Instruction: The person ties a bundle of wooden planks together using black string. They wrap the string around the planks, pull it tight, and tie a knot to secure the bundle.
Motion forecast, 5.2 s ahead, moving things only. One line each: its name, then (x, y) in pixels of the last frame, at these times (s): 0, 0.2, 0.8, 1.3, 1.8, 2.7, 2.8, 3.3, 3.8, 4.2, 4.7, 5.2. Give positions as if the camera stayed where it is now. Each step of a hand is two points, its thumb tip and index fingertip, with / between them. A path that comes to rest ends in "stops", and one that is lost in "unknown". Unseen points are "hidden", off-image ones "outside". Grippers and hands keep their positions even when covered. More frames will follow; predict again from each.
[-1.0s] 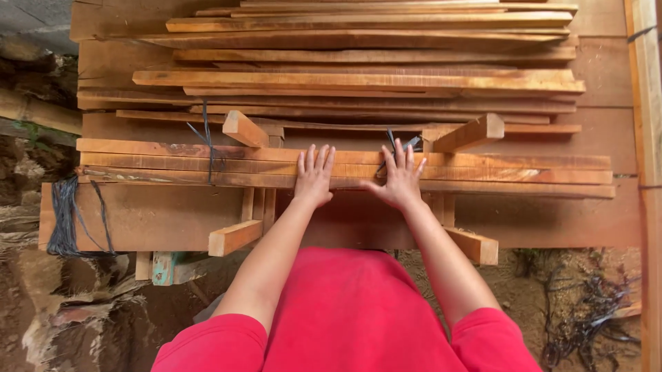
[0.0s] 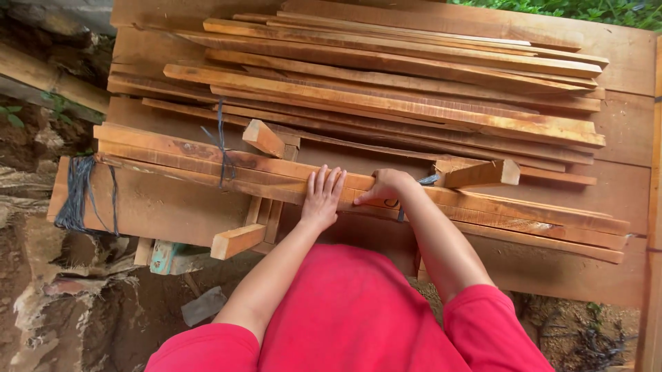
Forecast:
tied bundle of wooden planks: (357, 192) (353, 200) (347, 215) (346, 215) (346, 214) (342, 212) stops
left hand: (331, 212)/(342, 170) (337, 222)/(340, 185) (319, 227)/(328, 195) (327, 229)/(328, 197) (327, 227)/(328, 196) (314, 203)/(322, 213) (313, 202)/(323, 211) (308, 205)/(319, 213) (298, 205)/(312, 213) (292, 203)/(307, 213) (295, 204)/(307, 212) (299, 195)/(306, 214)
right hand: (353, 206)/(374, 182) (354, 213)/(376, 183) (364, 238)/(371, 204) (363, 238)/(372, 208) (350, 232)/(368, 210) (346, 233)/(356, 189) (346, 238)/(355, 193) (346, 242)/(352, 195) (333, 221)/(353, 199) (333, 222)/(347, 209) (332, 219)/(348, 205) (331, 212)/(349, 207)

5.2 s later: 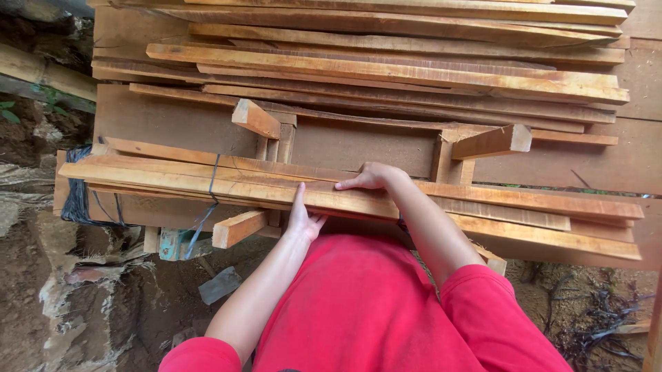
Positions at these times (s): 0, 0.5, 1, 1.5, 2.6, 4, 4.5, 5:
tied bundle of wooden planks: (346, 195) (349, 182) (345, 170) (345, 189) (351, 169) stops
left hand: (301, 177)/(310, 195) (301, 165)/(307, 188) (283, 154)/(304, 167) (287, 158)/(300, 188) (269, 155)/(285, 176) (263, 148)/(280, 172) (264, 147)/(279, 169) (267, 144)/(279, 163)
right hand: (336, 193)/(355, 186) (348, 209)/(358, 166) (358, 196)/(359, 156) (358, 207)/(363, 174) (363, 202)/(367, 148) (389, 188)/(399, 163) (389, 186)/(400, 162) (391, 182)/(400, 159)

